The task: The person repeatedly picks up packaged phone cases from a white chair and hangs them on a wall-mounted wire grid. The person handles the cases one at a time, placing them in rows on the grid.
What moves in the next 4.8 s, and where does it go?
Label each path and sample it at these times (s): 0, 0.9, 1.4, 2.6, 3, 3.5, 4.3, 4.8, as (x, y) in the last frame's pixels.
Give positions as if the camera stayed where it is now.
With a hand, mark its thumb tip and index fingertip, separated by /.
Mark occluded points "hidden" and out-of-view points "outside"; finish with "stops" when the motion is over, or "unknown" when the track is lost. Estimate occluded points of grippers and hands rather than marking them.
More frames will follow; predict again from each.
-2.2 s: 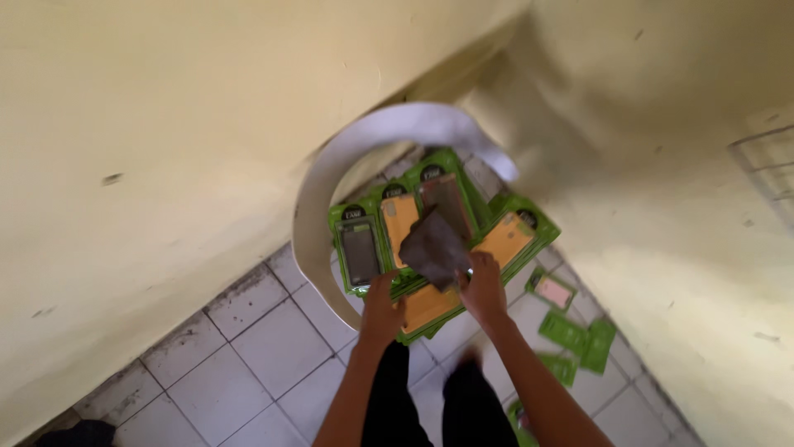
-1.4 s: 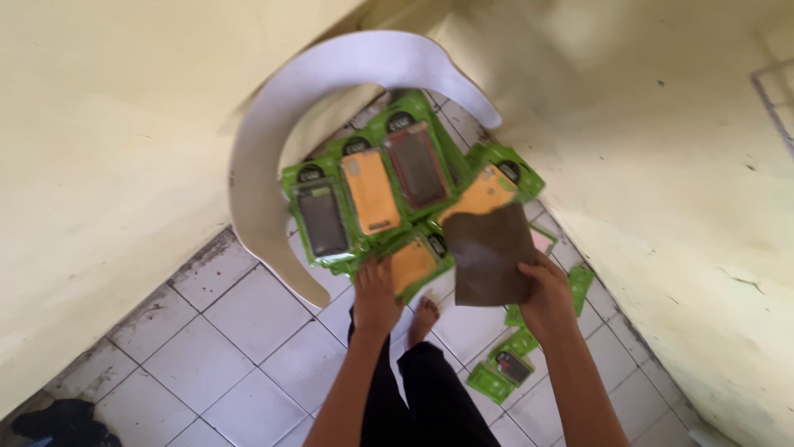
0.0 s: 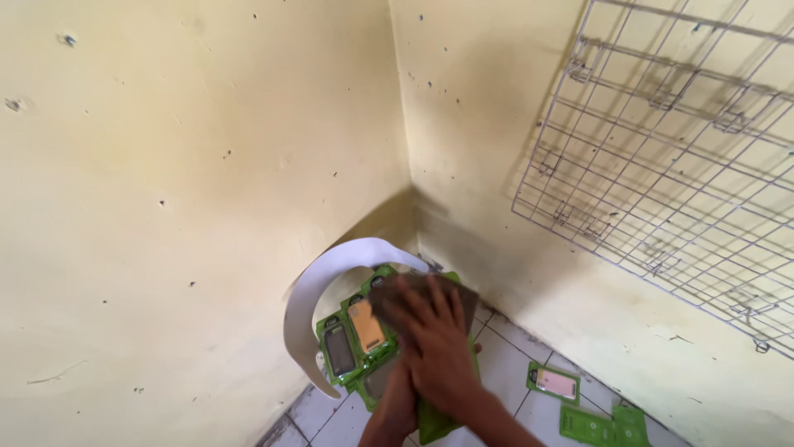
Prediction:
dark brown wiping cloth: (419, 304) (418, 291) (424, 362) (397, 351) (388, 367) (396, 335) (385, 321) (385, 321)
orange phone case in green package: (437, 404) (429, 374) (420, 318) (382, 310) (355, 326) (338, 377) (368, 355) (531, 389)
left hand: (407, 338)/(450, 328) (397, 333)/(428, 322) (392, 312)/(398, 291) (344, 316)/(381, 300) (321, 321)/(344, 304) (310, 359)/(335, 357) (352, 323)/(368, 333) (532, 353)/(542, 350)
right hand: (402, 337)/(384, 303) (426, 332)/(419, 298) (448, 391)/(434, 355) (393, 403)/(373, 364) (411, 414)/(389, 391) (402, 343)/(409, 347) (424, 321)/(424, 318) (574, 390)/(577, 386)

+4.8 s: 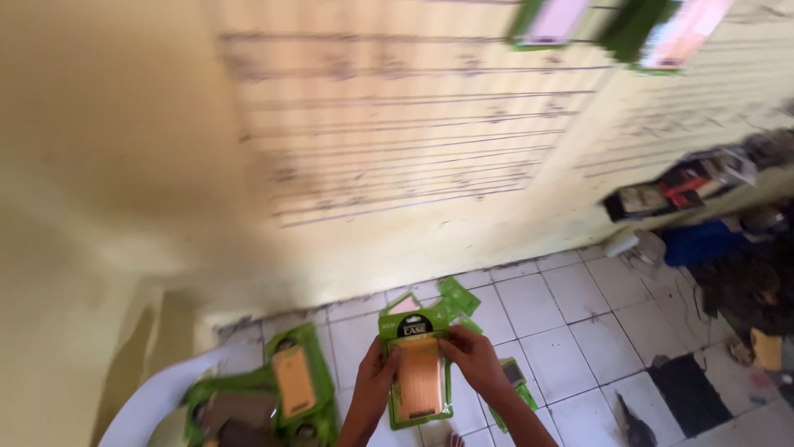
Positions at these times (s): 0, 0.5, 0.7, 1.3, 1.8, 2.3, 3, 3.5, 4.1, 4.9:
dark brown wiping cloth: (248, 435) (248, 435) (248, 435) (248, 435) (248, 435) (248, 435) (248, 435) (248, 435) (260, 435) (323, 356)
orange phone case in green package: (418, 372) (509, 331) (519, 285) (590, 4) outside outside outside hidden hidden hidden
left hand: (398, 350)/(401, 336) (500, 303)/(496, 294) (511, 253)/(504, 250) outside outside outside (403, 298)/(384, 282) outside (284, 445)/outside (282, 369)/(244, 405)
right hand: (443, 343)/(441, 335) (539, 304)/(535, 296) (552, 255)/(550, 247) outside outside (572, 10)/outside (445, 262)/(439, 224) (313, 401)/(302, 389) (285, 426)/(284, 400) (332, 337)/(336, 340)

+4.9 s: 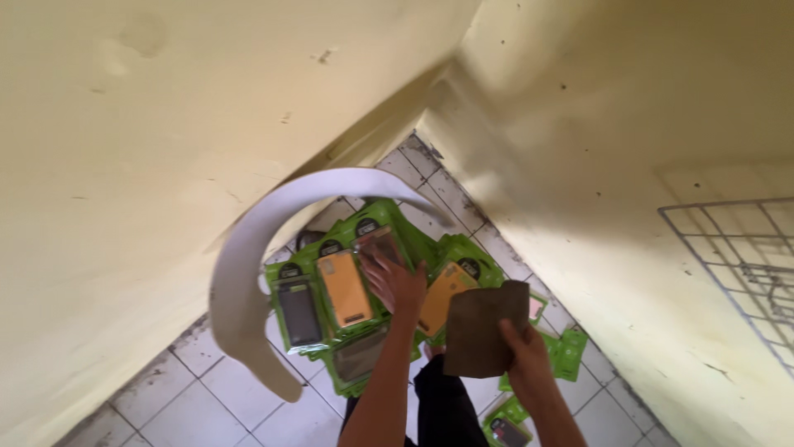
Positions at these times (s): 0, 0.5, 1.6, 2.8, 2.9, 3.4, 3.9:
dark brown wiping cloth: (484, 329) (489, 347) outside outside outside outside outside
red-edged dark phone case in green package: (381, 255) (373, 255) outside (332, 440) (316, 438) outside outside
left hand: (422, 263)/(369, 248) (398, 274)/(363, 252) outside/(436, 414) (251, 386)/(335, 357) (243, 388)/(332, 357) outside/(334, 387) outside/(395, 412)
right hand: (509, 322)/(497, 317) (503, 340)/(495, 331) outside outside outside outside outside

